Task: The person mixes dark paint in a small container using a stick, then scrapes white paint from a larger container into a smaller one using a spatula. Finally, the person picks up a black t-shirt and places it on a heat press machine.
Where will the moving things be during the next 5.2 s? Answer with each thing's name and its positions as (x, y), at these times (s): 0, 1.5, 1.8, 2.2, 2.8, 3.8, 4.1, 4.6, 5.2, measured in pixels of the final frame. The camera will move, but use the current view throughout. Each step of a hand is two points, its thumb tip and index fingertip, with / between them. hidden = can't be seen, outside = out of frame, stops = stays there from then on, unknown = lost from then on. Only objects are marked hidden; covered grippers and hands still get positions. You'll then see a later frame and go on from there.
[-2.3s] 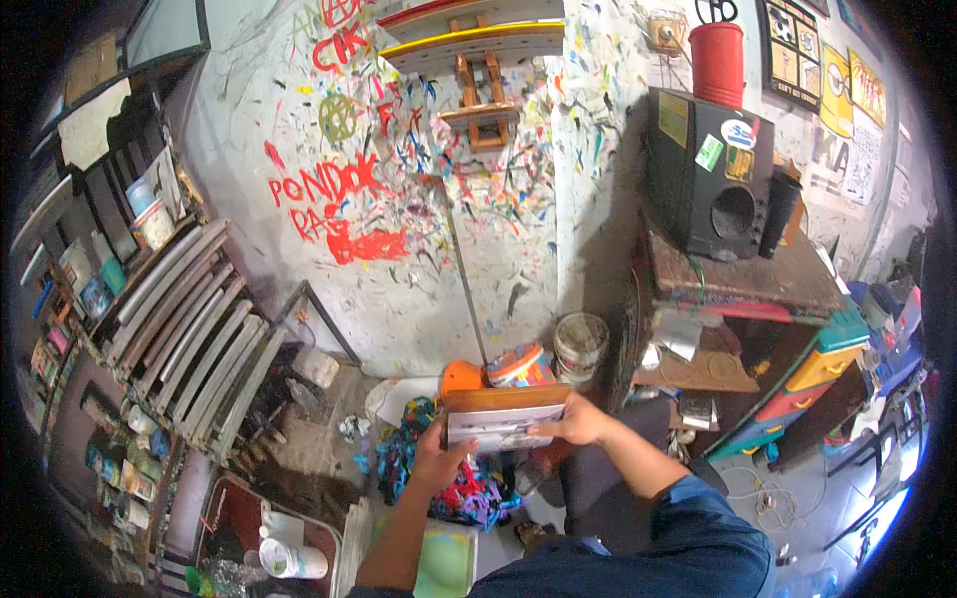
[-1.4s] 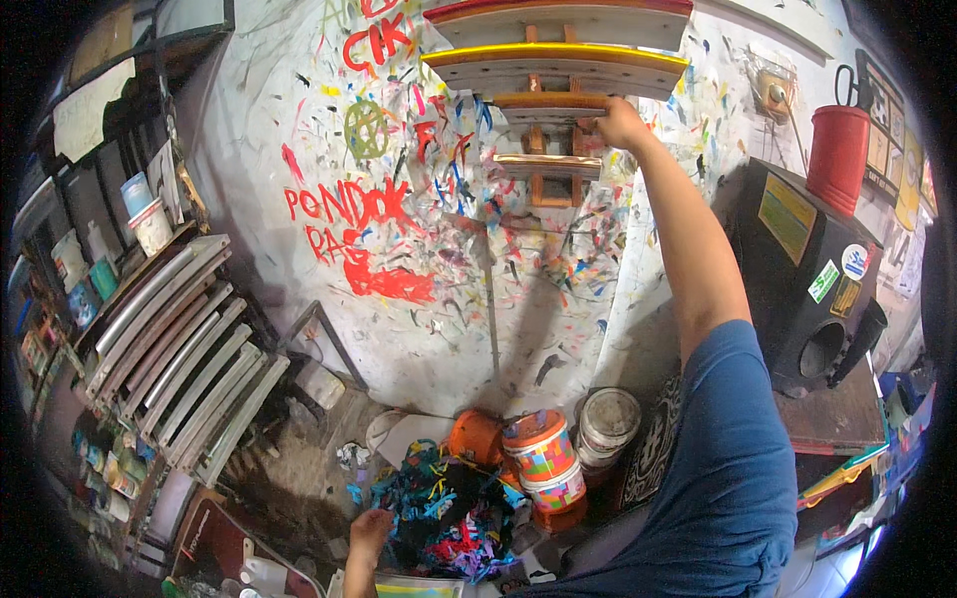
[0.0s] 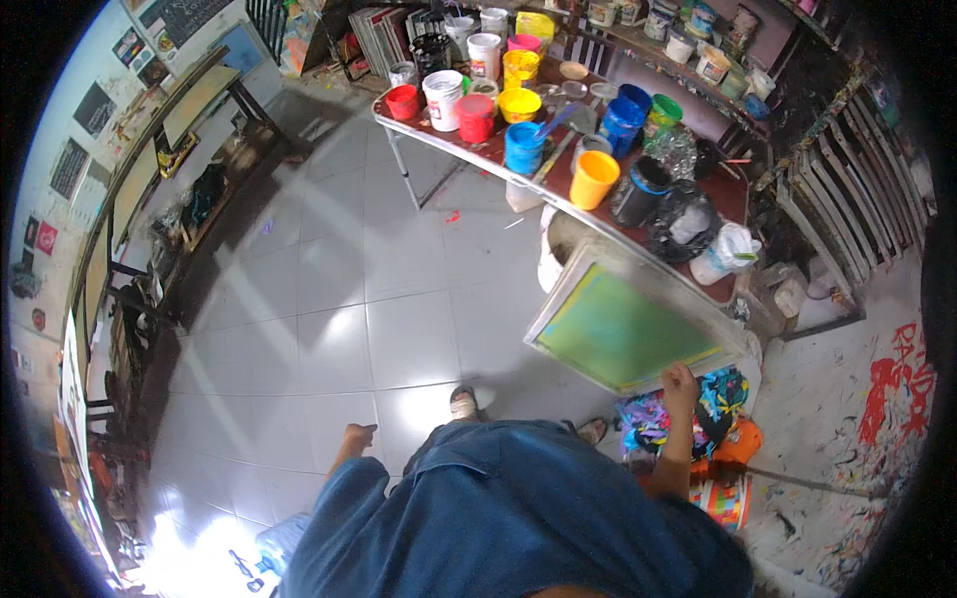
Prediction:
black-handled mixing spatula: hidden hidden hidden outside (449, 8) outside stops
left hand: (375, 425)/(368, 437) (279, 205)/(281, 215) (290, 146)/(289, 152) (329, 111)/(327, 112) (428, 53)/(443, 43) (440, 66)/(464, 59) (440, 60)/(461, 50) (449, 42)/(466, 47) (450, 32)/(467, 48)
right hand: (659, 372)/(665, 362) (343, 98)/(345, 96) (321, 76)/(325, 74) (389, 29)/(393, 25) (453, 12)/(460, 13) (435, 12)/(441, 7) (444, 11)/(449, 8) (451, 4)/(456, 3) outside/(441, 5)

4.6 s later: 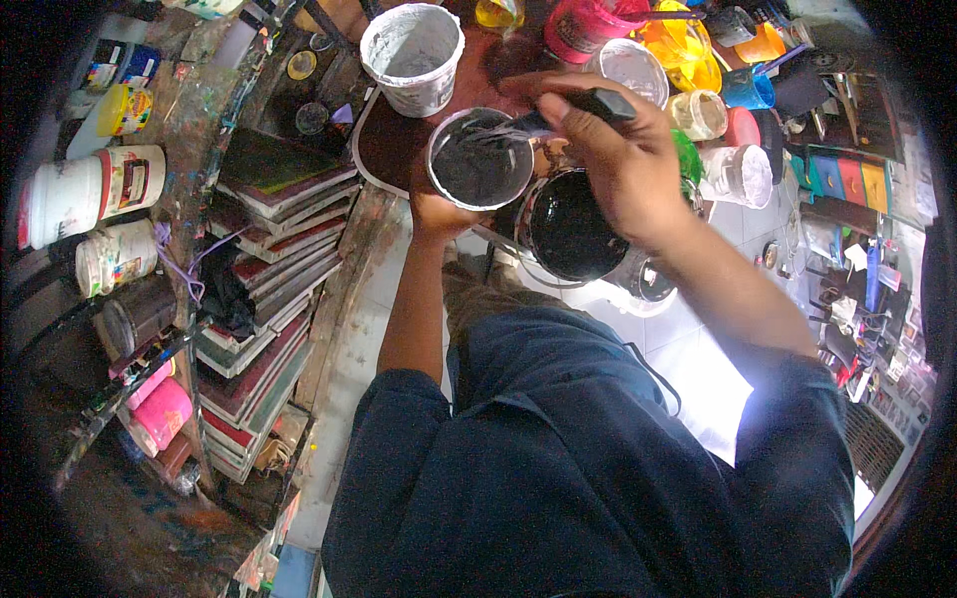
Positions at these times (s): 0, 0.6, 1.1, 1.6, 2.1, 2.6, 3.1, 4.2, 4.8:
black-handled mixing spatula: (541, 124) (518, 143) (546, 137) (534, 115) (537, 139) (523, 100) (532, 154) (524, 111) (533, 112)
left hand: (473, 177)/(467, 134) (443, 177)/(470, 132) (447, 165)/(464, 139) (429, 154)/(474, 138) (425, 151)/(465, 136) (496, 195)/(469, 147) (489, 189)/(470, 141) (492, 193)/(477, 146) (424, 149)/(463, 135)
right hand: (539, 121)/(529, 99) (474, 135)/(512, 176) (515, 130)/(525, 145) (491, 100)/(516, 127) (500, 133)/(507, 143) (495, 72)/(485, 69) (518, 156)/(535, 171) (483, 78)/(476, 63) (493, 98)/(515, 116)

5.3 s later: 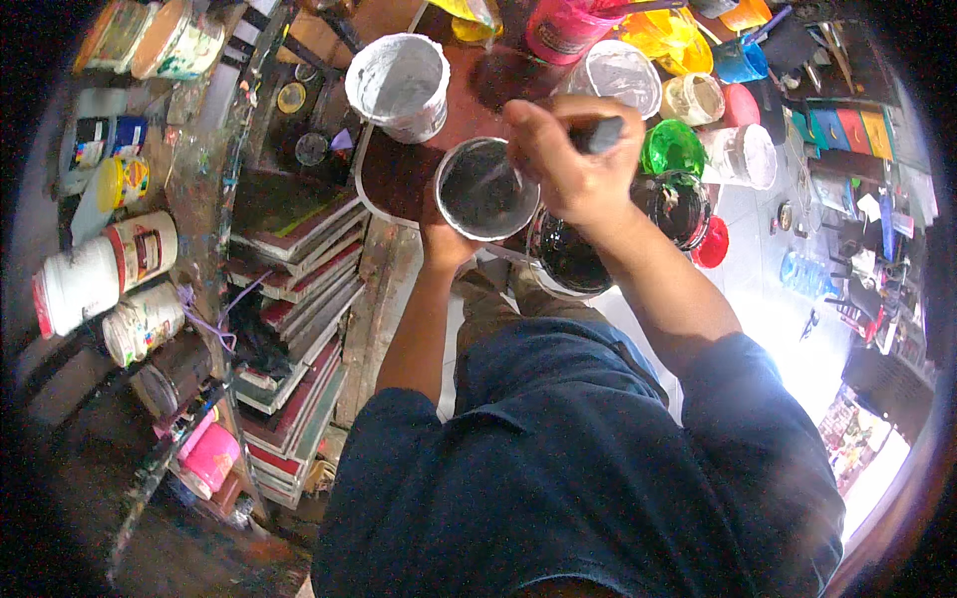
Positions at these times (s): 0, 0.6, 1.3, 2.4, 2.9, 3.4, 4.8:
white cup of dark grey paint: (487, 188) (492, 185) (483, 186) (478, 164) (482, 192) (481, 188) (502, 187)
black-handled mixing spatula: (553, 154) (562, 172) (564, 186) (484, 213) (559, 169) (530, 133) (544, 169)
left hand: (463, 200)/(471, 156) (475, 215)/(466, 163) (428, 180)/(469, 160) (493, 227)/(476, 164) (509, 219)/(484, 165) stops
right hand: (502, 114)/(534, 160) (522, 154)/(521, 164) (545, 143)/(553, 178) (385, 235)/(448, 234) (539, 140)/(536, 152) (553, 62)/(532, 85) (559, 114)/(543, 137)

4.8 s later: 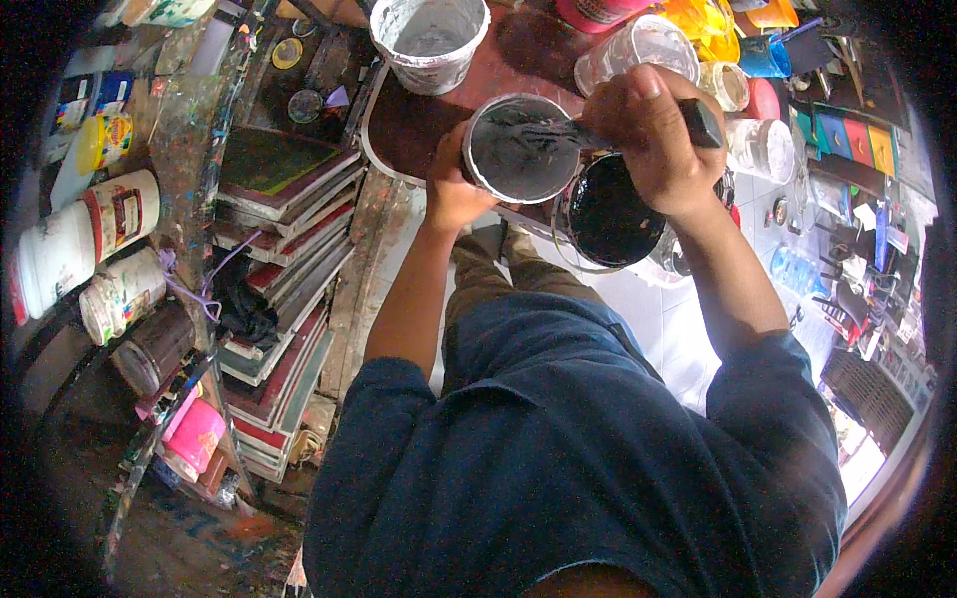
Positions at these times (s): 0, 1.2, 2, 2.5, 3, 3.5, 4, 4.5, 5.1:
white cup of dark grey paint: (520, 149) (505, 153) (495, 156) (491, 153) (503, 157) (508, 155) (521, 154) (519, 151) (507, 153)
black-handled mixing spatula: (601, 132) (628, 132) (614, 126) (634, 148) (615, 136) (607, 147) (614, 127) (596, 175) (611, 151)
left hand: (518, 185)/(494, 128) (515, 184)/(483, 121) (455, 140)/(486, 120) (493, 152)/(493, 117) (519, 184)/(493, 119) (519, 180)/(490, 126) (518, 180)/(492, 134) (516, 174)/(490, 127) (506, 169)/(488, 123)
right hand: (626, 77)/(601, 98) (711, 56)/(669, 113) (667, 68)/(641, 71) (665, 93)/(632, 132) (643, 66)/(611, 92) (636, 94)/(601, 108) (680, 76)/(641, 109) (609, 125)/(605, 141) (636, 91)/(610, 127)

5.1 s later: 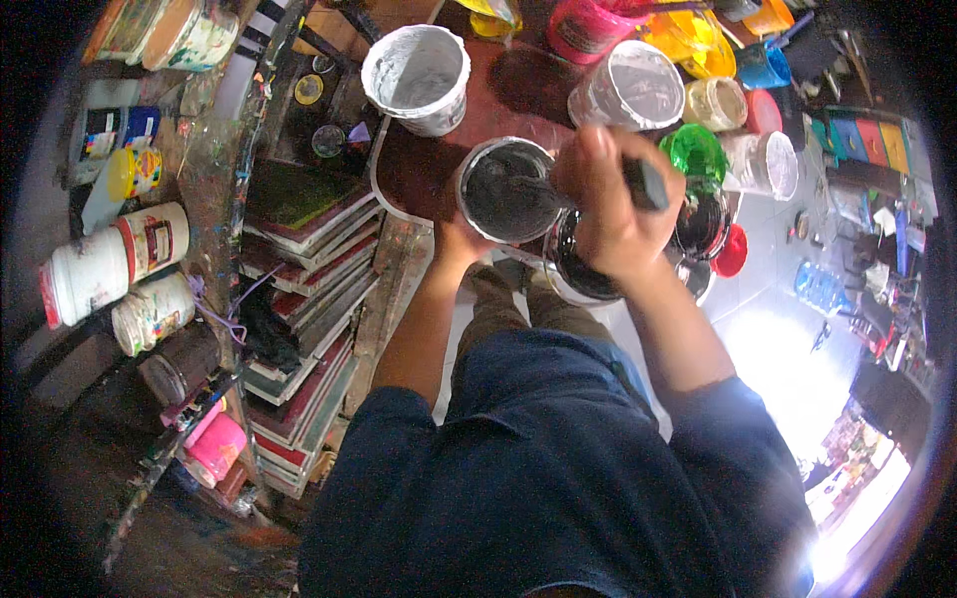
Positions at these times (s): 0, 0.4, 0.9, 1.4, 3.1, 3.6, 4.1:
black-handled mixing spatula: (576, 190) (602, 182) (595, 201) (595, 172) stops
left hand: (503, 207)/(489, 162) (516, 213)/(493, 161) (479, 191)/(480, 168) (495, 234)/(472, 184) unknown
right hand: (590, 128)/(573, 166) (608, 137)/(602, 183) (597, 181)/(593, 218) (676, 267)/(726, 222) unknown

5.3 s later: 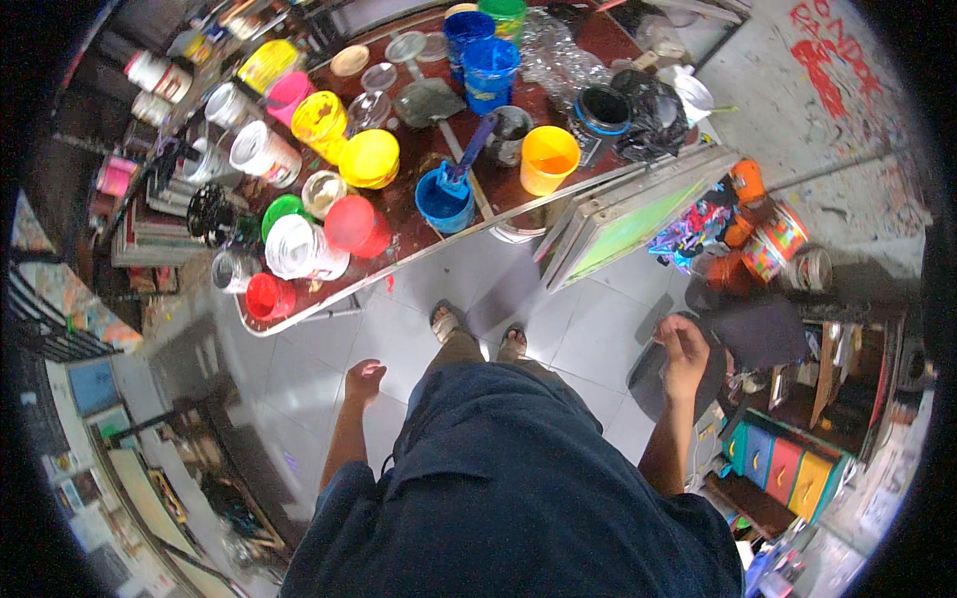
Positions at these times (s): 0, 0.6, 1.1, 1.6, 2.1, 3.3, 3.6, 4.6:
blue-purple paint spatula: (471, 151) (467, 157) (469, 162) (462, 172) (463, 181) (478, 167) (478, 167) hidden
left hand: (384, 368)/(380, 365) (394, 336)/(388, 330) (401, 345)/(390, 338) (420, 321)/(407, 314) (422, 322)/(414, 316) (425, 311)/(426, 303) (413, 418)/(399, 406) (502, 523)/(506, 528)
right hand: (663, 328)/(665, 323) (461, 161)/(463, 150) (472, 158)/(469, 156) (465, 170)/(464, 170) (458, 189)/(459, 183) (592, 197)/(576, 177) (530, 288)/(507, 270) (301, 516)/(298, 511)

